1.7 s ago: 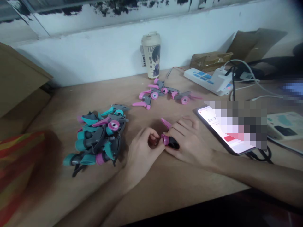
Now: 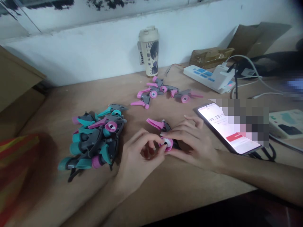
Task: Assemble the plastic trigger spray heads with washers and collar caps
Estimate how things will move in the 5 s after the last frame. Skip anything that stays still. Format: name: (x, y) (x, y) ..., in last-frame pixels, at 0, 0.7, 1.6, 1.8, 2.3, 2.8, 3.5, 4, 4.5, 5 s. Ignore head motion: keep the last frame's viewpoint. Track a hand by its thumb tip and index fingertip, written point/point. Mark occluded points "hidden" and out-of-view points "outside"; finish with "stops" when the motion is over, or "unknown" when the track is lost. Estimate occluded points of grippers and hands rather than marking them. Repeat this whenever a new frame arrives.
pink and grey trigger spray head: (167, 136) (167, 136) (134, 112) (103, 116) (99, 123) stops
small white washer: (167, 143) hidden (124, 116) hidden hidden hidden hidden hidden hidden hidden
pink and grey trigger spray head: (144, 100) (144, 100) (144, 100) (144, 100) (143, 100) (142, 101) (167, 121) (170, 126) stops
left hand: (161, 146)/(162, 146) (162, 147)/(162, 151) (161, 148)/(161, 150) (161, 149)/(160, 150) (162, 150)/(162, 152) (160, 149)/(159, 153) (169, 158)/(169, 163) (150, 137)/(151, 140) (149, 137)/(151, 139) (152, 140)/(154, 133)
right hand: (167, 150)/(164, 139) (165, 149)/(163, 138) (121, 127)/(123, 112) (87, 133)/(90, 118) (110, 120)/(113, 110) (134, 97)/(140, 92) (159, 128)/(159, 122) (165, 130)/(165, 123) (165, 128)/(165, 121) (165, 131)/(167, 124)

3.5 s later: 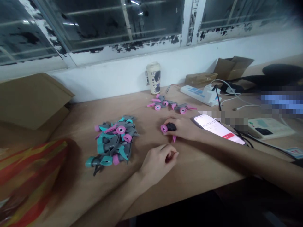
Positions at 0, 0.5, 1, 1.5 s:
left hand: (174, 154)/(174, 158) (158, 139)/(158, 142) (157, 139)/(159, 141) (159, 142)/(160, 136)
right hand: (164, 133)/(164, 128) (169, 133)/(169, 128) (169, 132)/(169, 126) (169, 134)/(170, 129)

